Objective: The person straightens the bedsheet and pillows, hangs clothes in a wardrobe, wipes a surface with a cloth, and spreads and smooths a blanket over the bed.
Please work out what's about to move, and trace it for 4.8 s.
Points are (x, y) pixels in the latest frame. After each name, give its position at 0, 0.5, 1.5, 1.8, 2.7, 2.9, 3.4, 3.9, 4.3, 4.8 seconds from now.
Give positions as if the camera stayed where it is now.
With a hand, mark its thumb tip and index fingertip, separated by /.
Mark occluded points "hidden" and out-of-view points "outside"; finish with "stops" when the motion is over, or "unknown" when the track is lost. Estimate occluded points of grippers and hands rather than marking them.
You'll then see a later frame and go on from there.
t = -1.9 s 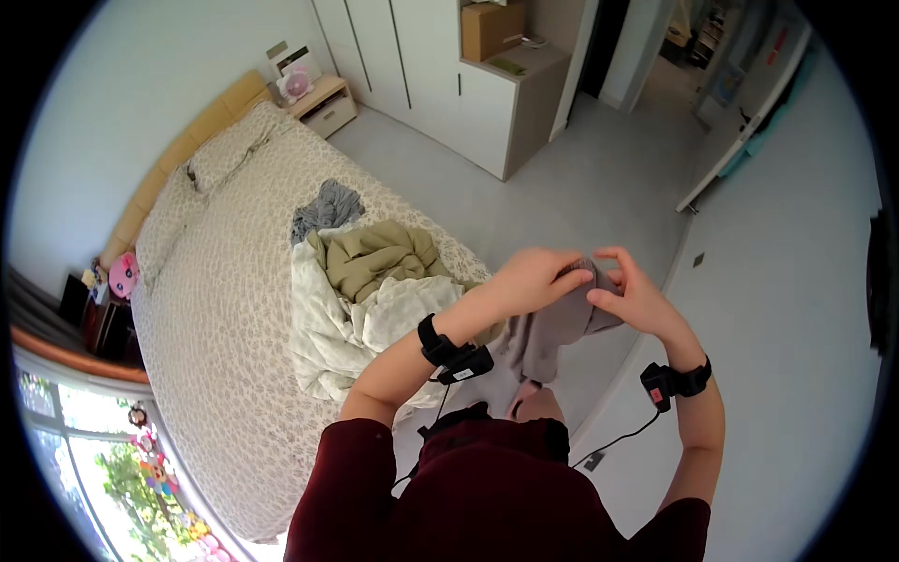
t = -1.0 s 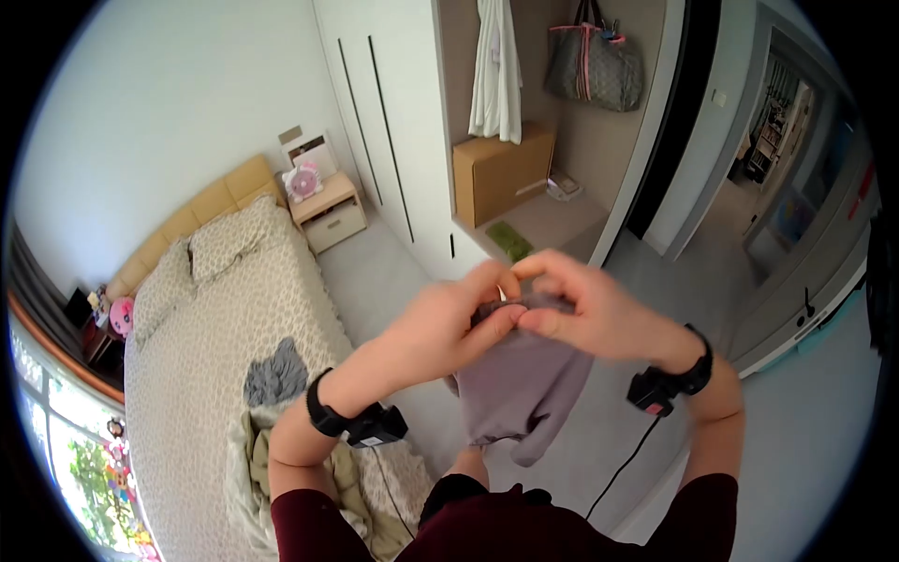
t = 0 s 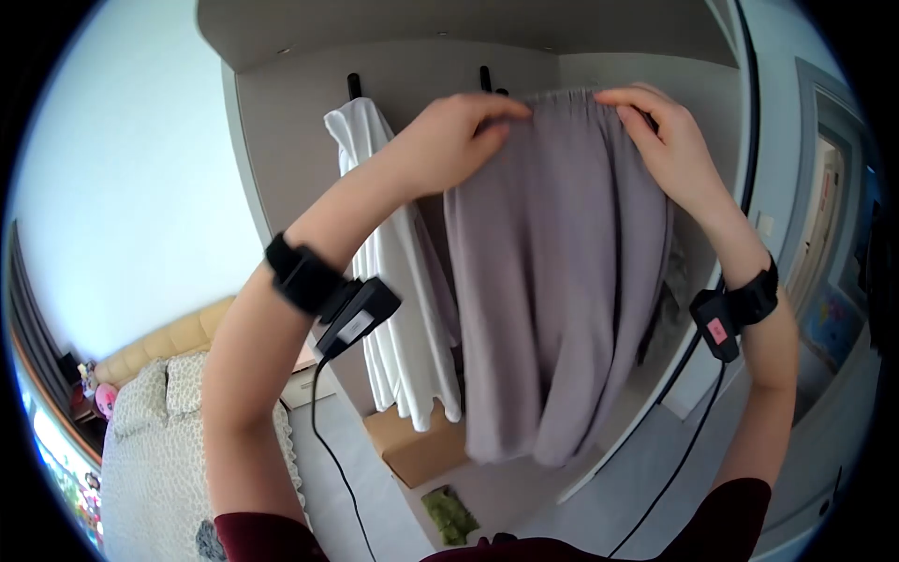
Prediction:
mauve trousers: (555, 267) (521, 229) (473, 299) stops
gray T-shirt: (209, 541) (209, 541) (209, 541) (209, 541) (209, 541) (209, 539) (190, 537) (145, 532) (151, 540) (146, 498)
left hand: (502, 130)/(520, 113) (467, 98)/(472, 87) (464, 430)/(456, 405) (308, 544)/(296, 527) outside outside outside (157, 561)/(147, 551) (125, 551)/(122, 543) (108, 482)/(109, 471)
right hand: (620, 115)/(602, 100) (505, 148)/(506, 127) (479, 372)/(505, 342) (265, 503)/(260, 468) (205, 550)/(207, 540) (215, 552)/(214, 542) (195, 539)/(194, 533) (118, 513)/(118, 512) (122, 467)/(126, 471) (174, 487)/(179, 484)

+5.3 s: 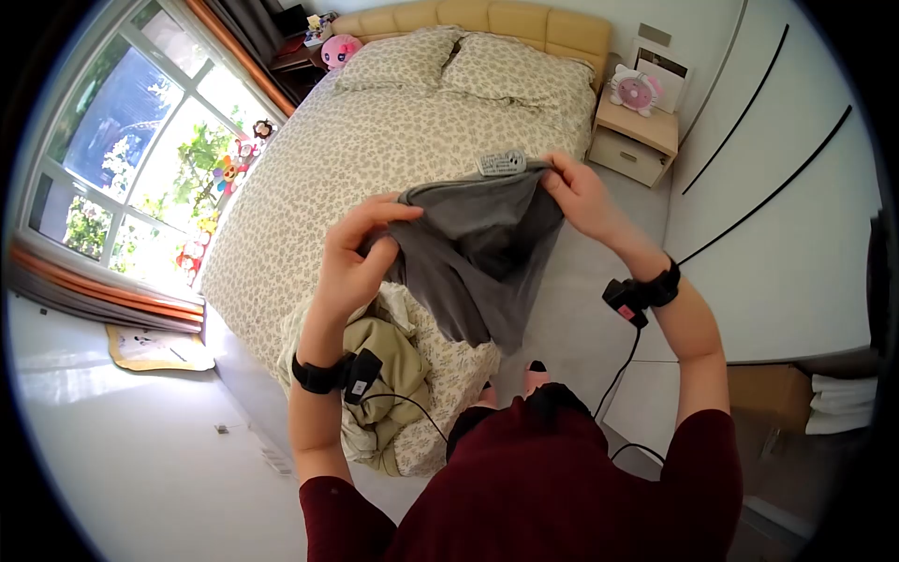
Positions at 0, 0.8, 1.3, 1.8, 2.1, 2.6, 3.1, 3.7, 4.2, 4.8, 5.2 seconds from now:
gray T-shirt: (475, 253) (482, 256) (512, 246) (639, 323) (613, 269) (773, 542) hidden hidden hidden hidden hidden
left hand: (386, 241)/(414, 218) (305, 169)/(303, 138) (368, 99)/(378, 82) (777, 181)/(812, 109) outside (785, 519)/(806, 497) unknown
right hand: (532, 192)/(528, 178) (676, 183)/(672, 171) (696, 146)/(683, 135) (603, 363)/(654, 251) (584, 456)/(585, 422) unknown

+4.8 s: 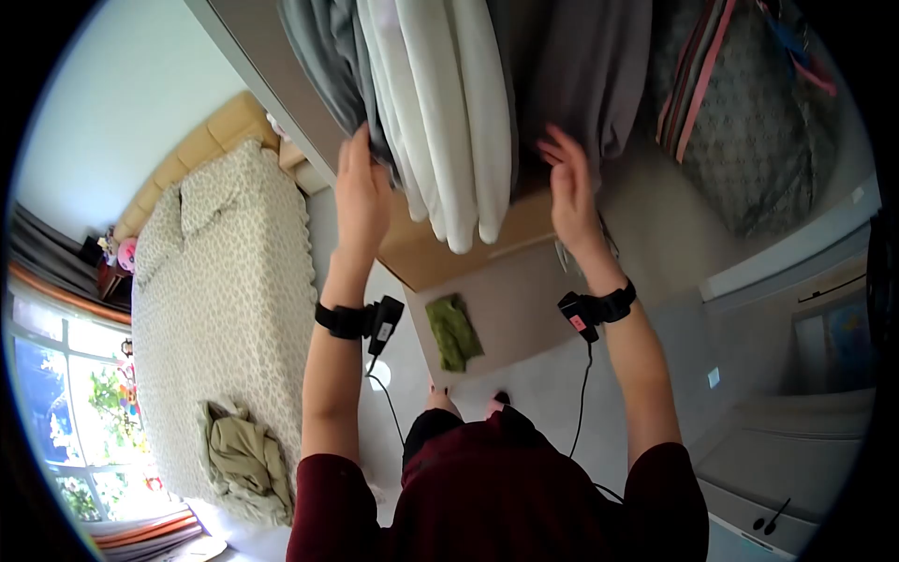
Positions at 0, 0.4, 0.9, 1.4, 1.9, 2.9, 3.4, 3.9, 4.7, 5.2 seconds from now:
pale green and olive blanket: (246, 461) (246, 461) (246, 461) (246, 461) (246, 461) (246, 461) (246, 461) (246, 461) (211, 465) (181, 425)
left hand: (373, 168)/(368, 129) (425, 281)/(427, 260) (460, 304)/(461, 293) (494, 291)/(495, 279) (463, 336)/(450, 322) (368, 431)/(362, 422) (311, 460)/(305, 453) (255, 438)/(251, 438) (212, 443)/(216, 442) (209, 448)/(214, 457)
right hand: (557, 165)/(556, 132) (609, 224)/(616, 217) (569, 226)/(587, 215) (563, 219)/(582, 206) (564, 222)/(580, 207) (447, 329)/(443, 307) (318, 387)/(308, 372) (248, 387)/(243, 376) (217, 420)/(211, 414) (124, 275)/(130, 270)

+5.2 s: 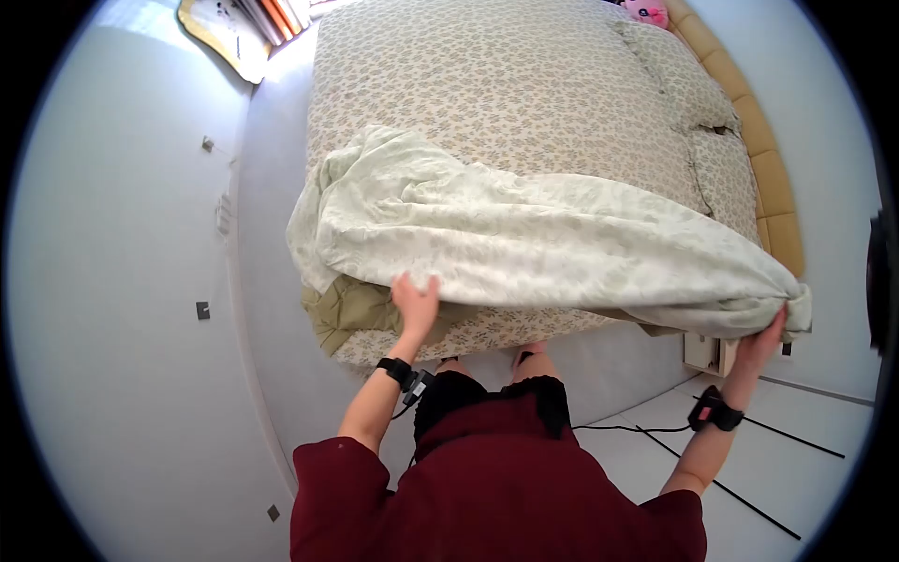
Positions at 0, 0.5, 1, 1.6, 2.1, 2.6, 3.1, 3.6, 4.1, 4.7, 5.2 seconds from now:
pale green and olive blanket: (485, 239) (598, 235) (577, 174) (485, 201) (516, 193) (601, 206) (602, 203) (615, 204) (584, 223) (747, 94) (658, 174)
left hand: (436, 278)/(416, 272) (476, 185)/(483, 179) (533, 52)/(513, 47) (483, 293)/(478, 291) (625, 250)/(620, 224) (597, 247)/(588, 240) (698, 257)/(693, 254) (616, 253)/(607, 232) (579, 332)/(565, 325) (728, 16)/outside (662, 209)/(662, 190)
right hand: (783, 304)/(776, 288) (841, 253)/(835, 245) (785, 184)/(781, 182) (615, 242)/(612, 241) (676, 220)/(663, 216) (776, 216)/(772, 212) (705, 267)/(698, 237) (784, 221)/(784, 207) (729, 277)/(725, 275) (837, 148)/(835, 135) (752, 235)/(752, 230)

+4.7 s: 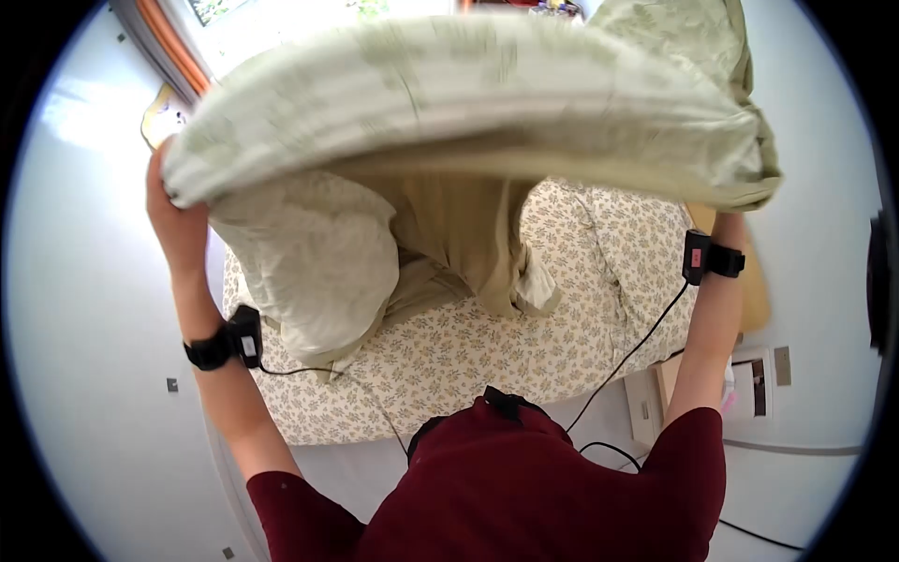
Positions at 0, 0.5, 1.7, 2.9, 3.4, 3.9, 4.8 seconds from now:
pale green and olive blanket: (449, 148) (505, 259) (521, 309) (405, 317) (392, 349) (387, 348) (286, 390)
left hand: (189, 170)/(177, 135) (431, 325)/(434, 301) (488, 345)/(489, 336) (317, 366)/(307, 353) (295, 369)/(297, 362) (249, 389)/(247, 373) (204, 444)/(207, 449)
right hand: (740, 124)/(733, 101) (655, 304)/(656, 298) (639, 369)/(641, 368) (390, 411)/(394, 395) (427, 440)/(431, 437) (349, 476)/(354, 472) (259, 439)/(264, 433)

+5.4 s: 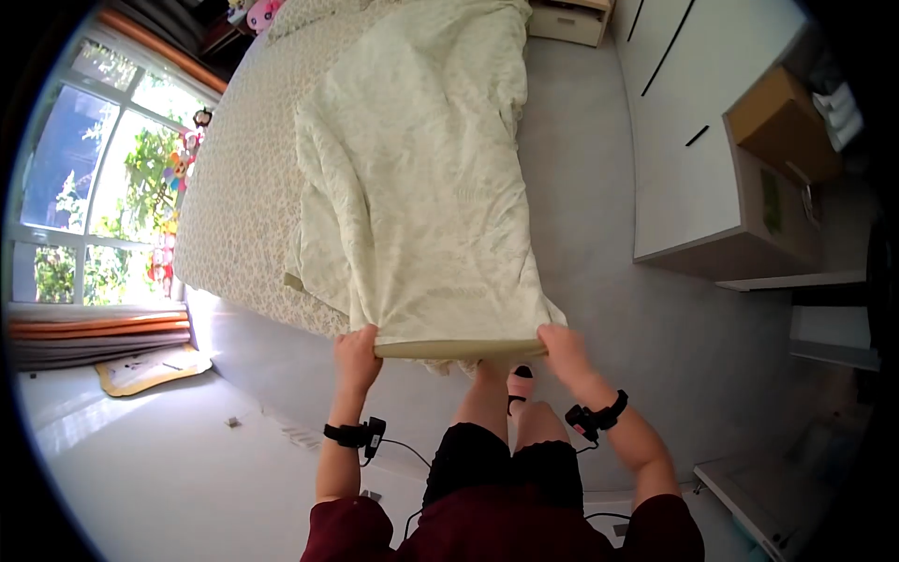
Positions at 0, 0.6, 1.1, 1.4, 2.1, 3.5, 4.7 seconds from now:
pale green and olive blanket: (421, 190) (388, 225) (313, 239) (315, 216) (355, 204) (230, 238) (234, 249)
left hand: (369, 346)/(371, 334) (289, 383)/(272, 372) (284, 368)/(286, 357) (277, 332)/(271, 314) (298, 271)/(296, 259) (176, 226)/(179, 219) (193, 222)/(194, 219)
right hand: (545, 346)/(543, 337) (489, 399)/(488, 392) (316, 389)/(322, 374) (383, 300)/(398, 286) (307, 308)/(320, 298) (225, 309)/(231, 308) (184, 286)/(188, 280)

